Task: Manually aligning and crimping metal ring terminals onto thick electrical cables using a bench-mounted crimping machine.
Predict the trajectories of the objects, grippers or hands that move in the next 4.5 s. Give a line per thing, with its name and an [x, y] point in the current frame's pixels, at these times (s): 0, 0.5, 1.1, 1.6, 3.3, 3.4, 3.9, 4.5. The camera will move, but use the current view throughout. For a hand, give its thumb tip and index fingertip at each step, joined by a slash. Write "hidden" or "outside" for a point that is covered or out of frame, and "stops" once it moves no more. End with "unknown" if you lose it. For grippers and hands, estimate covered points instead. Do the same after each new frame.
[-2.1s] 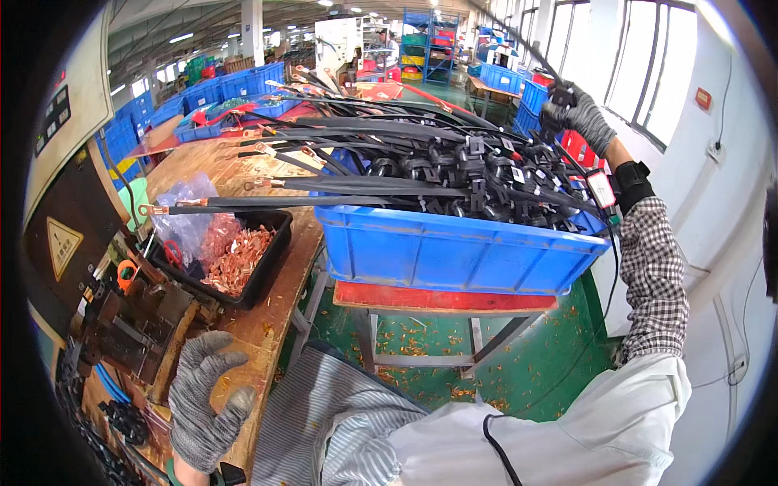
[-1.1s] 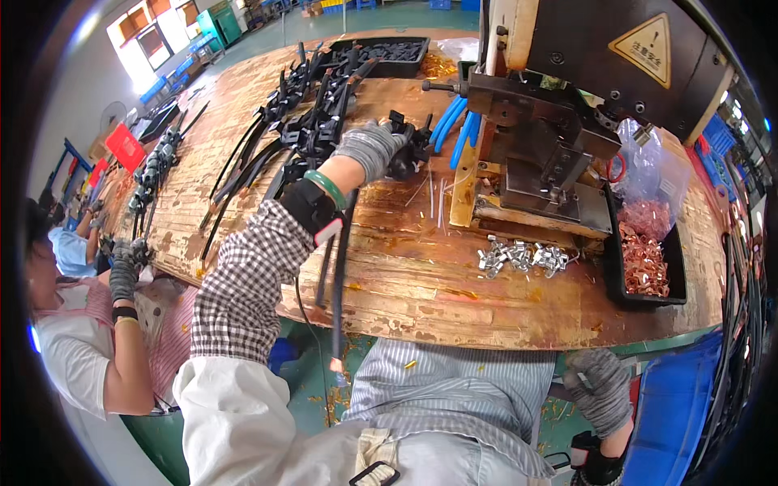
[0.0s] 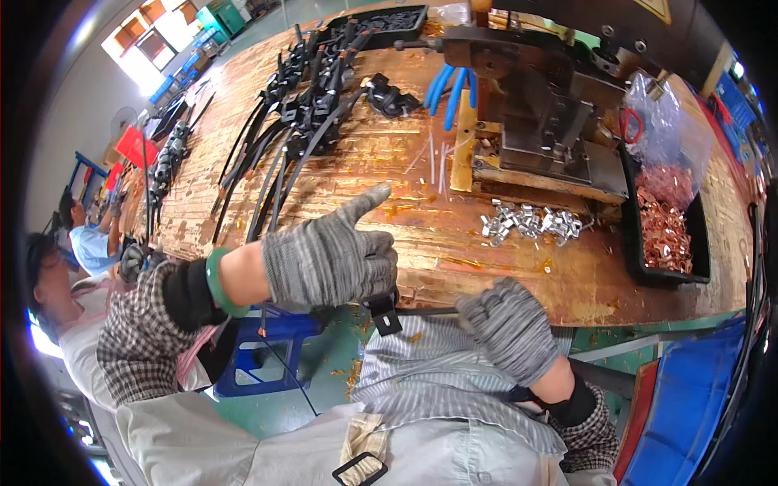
black cable assembly with clamp: [381, 301] [400, 258] [416, 255] [432, 250] [408, 279] stops
left hand: [368, 281]/[384, 272] [365, 380]/[408, 333] [274, 276]/[284, 227] [254, 325]/[266, 313] [613, 395]/[617, 399] [612, 402]/[615, 402] [673, 328]/[677, 324] [285, 140]/[324, 118]
right hand: [477, 323]/[466, 300] [486, 305]/[481, 292] [516, 281]/[518, 269] [537, 253]/[534, 241] [312, 344]/[303, 330] [320, 348]/[310, 340] [292, 428]/[269, 404] [397, 297]/[397, 250]

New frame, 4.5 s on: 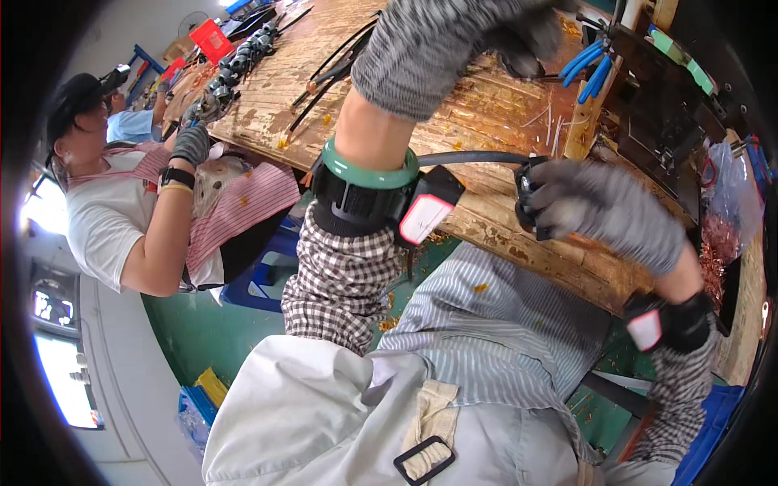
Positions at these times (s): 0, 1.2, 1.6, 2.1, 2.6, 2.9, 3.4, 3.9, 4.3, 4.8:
black cable assembly with clamp: [529, 192] [529, 192] [529, 192] [529, 192] [529, 192] [529, 192] [529, 192] [529, 192] [546, 181] [536, 173]
left hand: [537, 25]/[558, 32] [678, 322]/[686, 326] [642, 274]/[636, 292] [609, 142]/[623, 167] [598, 100]/[616, 121] [619, 124]/[615, 137] [608, 156]/[595, 145] [510, 176]/[513, 147] [556, 237]/[556, 229] [530, 247]/[547, 231]
right hand: [560, 210]/[547, 176] [530, 377]/[516, 337] [483, 324]/[469, 292] [529, 293]/[541, 259] [508, 261]/[488, 269] [500, 244]/[481, 255] [482, 256]/[477, 248] [592, 297]/[599, 279] [596, 248]/[601, 232] [593, 269]/[595, 251]

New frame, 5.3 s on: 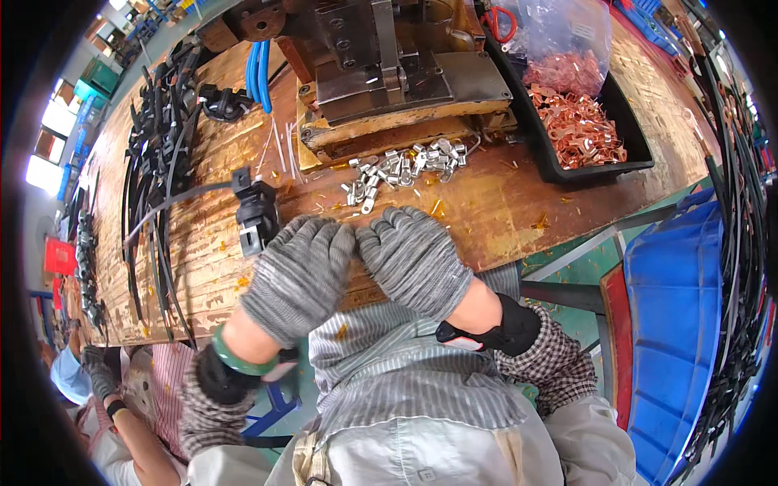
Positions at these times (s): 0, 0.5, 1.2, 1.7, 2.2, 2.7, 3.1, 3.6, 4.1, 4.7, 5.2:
black cable assembly with clamp: [257, 213] [265, 217] [262, 216] [259, 218] [262, 218] [261, 217] [264, 218] [271, 222] [280, 218] [316, 190] [318, 206]
left hand: [332, 255]/[339, 237] [375, 232]/[380, 210] [373, 202]/[374, 177] [377, 198]/[375, 172] [379, 200]/[379, 174] [386, 200]/[391, 170] [392, 206]/[400, 173] [387, 215]/[387, 190] [413, 208]/[403, 192] [429, 198]/[426, 182] [379, 208]/[373, 194]
right hand: [373, 255]/[368, 231] [437, 164]/[426, 151] [425, 197]/[415, 181] [419, 189]/[405, 179] [420, 186]/[406, 172] [424, 189]/[407, 174] [429, 192]/[413, 181] [416, 192]/[406, 184] [435, 188]/[426, 180] [259, 391]/[262, 373] [209, 390]/[200, 367]

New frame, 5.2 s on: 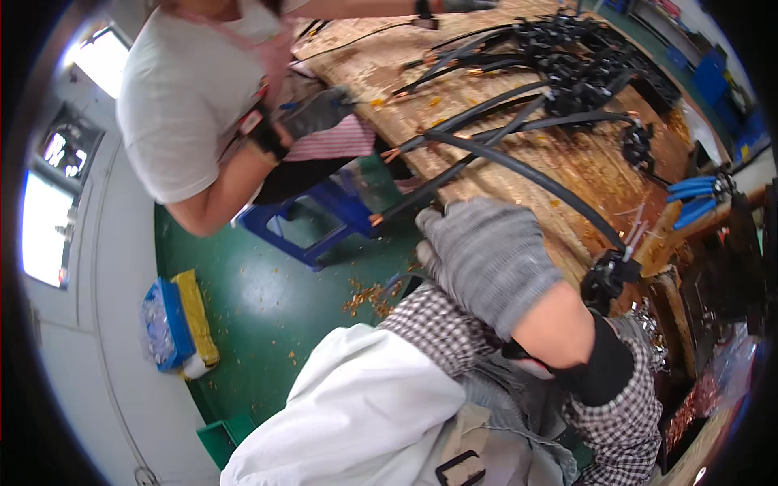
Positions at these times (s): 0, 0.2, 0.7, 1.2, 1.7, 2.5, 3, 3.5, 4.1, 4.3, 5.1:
black cable assembly with clamp: [607, 279] [615, 264] [649, 288] [633, 278] [684, 301] [713, 233] [706, 225] [704, 220] [705, 221] [707, 222] [690, 200]
silver ring terminal: hidden hidden [643, 353] [642, 343] [651, 372] [702, 311] [705, 299] [700, 294] [701, 293] [702, 296] [689, 292]
left hand: [626, 332]/[627, 319] [614, 335]/[617, 325] [632, 318]/[646, 294] [604, 262]/[591, 251] [652, 321]/[655, 268] [690, 208]/[685, 198] [684, 202]/[678, 187] [683, 198]/[678, 187] [685, 200]/[682, 187] [685, 203]/[682, 191] [687, 206]/[684, 196]
right hand: [519, 295]/[513, 260] [605, 321]/[609, 285] [648, 394]/[646, 383] [644, 352]/[633, 346] [658, 374]/[643, 378] [706, 316]/[695, 320] [709, 303]/[701, 301] [706, 300]/[703, 295] [706, 300]/[703, 299] [708, 302]/[702, 297] [717, 337]/[714, 333]

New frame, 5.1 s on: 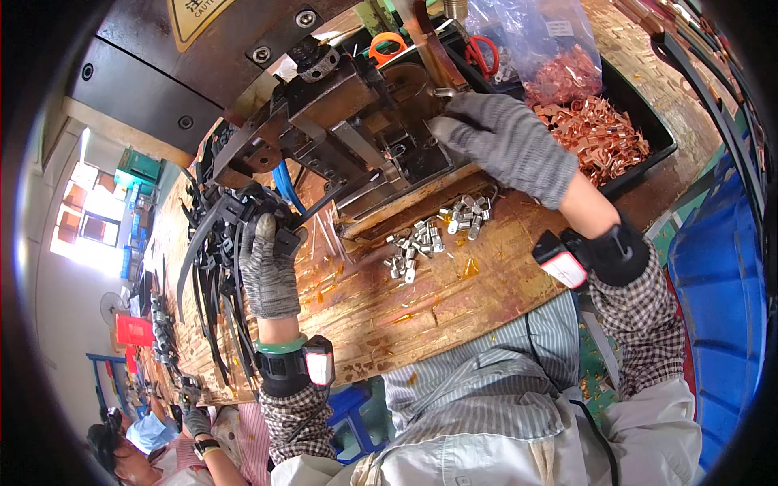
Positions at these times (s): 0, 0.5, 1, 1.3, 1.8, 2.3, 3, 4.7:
black cable assembly with clamp: [261, 213] [228, 249] [276, 369] [269, 337] [270, 320] [259, 325] [257, 311] [263, 320]
silver ring terminal: [375, 187] [367, 209] hidden hidden hidden hidden hidden hidden
left hand: [266, 218]/[266, 209] [232, 267]/[224, 233] [311, 391]/[298, 354] [274, 339]/[272, 319] [442, 317]/[443, 291] [448, 310]/[456, 277] [466, 297]/[471, 277] [418, 268]/[424, 244]
right hand: [436, 130]/[451, 115] [537, 222]/[539, 228] [337, 448]/[322, 428] [476, 308]/[476, 297] [466, 313]/[467, 293] [571, 136]/[575, 119] [565, 143]/[556, 124] [560, 134]/[554, 123]

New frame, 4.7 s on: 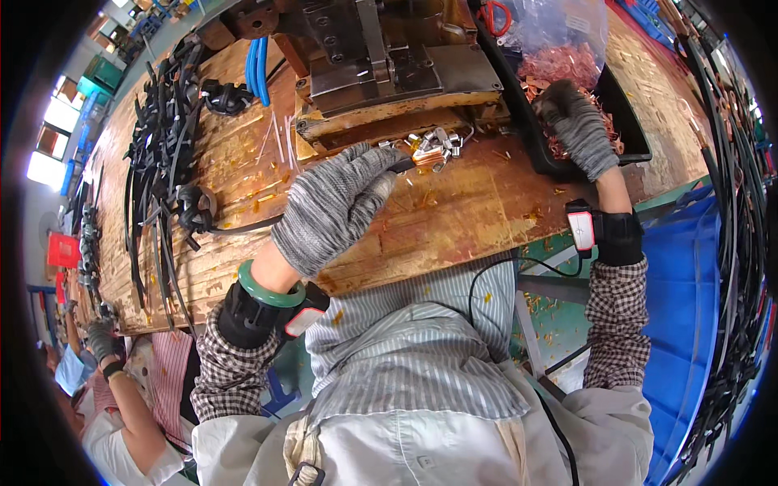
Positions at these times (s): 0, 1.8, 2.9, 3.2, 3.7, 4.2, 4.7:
black cable assembly with clamp: [194, 209] [260, 228] [136, 214] [179, 220] [172, 228] [161, 209] [331, 90]
copper ring terminal: hidden [454, 175] [423, 157] [398, 170] [387, 168] [391, 88] [393, 74]
left hand: [384, 179]/[395, 157] [275, 165]/[274, 135] [146, 216]/[127, 209] [175, 243]/[164, 221] [329, 182]/[324, 179] [310, 116]/[298, 125] [305, 105]/[303, 109]
right hand: [547, 108]/[544, 97] [464, 165]/[456, 165] [442, 151]/[435, 148] [411, 163]/[409, 161] [405, 159]/[404, 158] [420, 77]/[408, 71] [416, 58]/[408, 55]

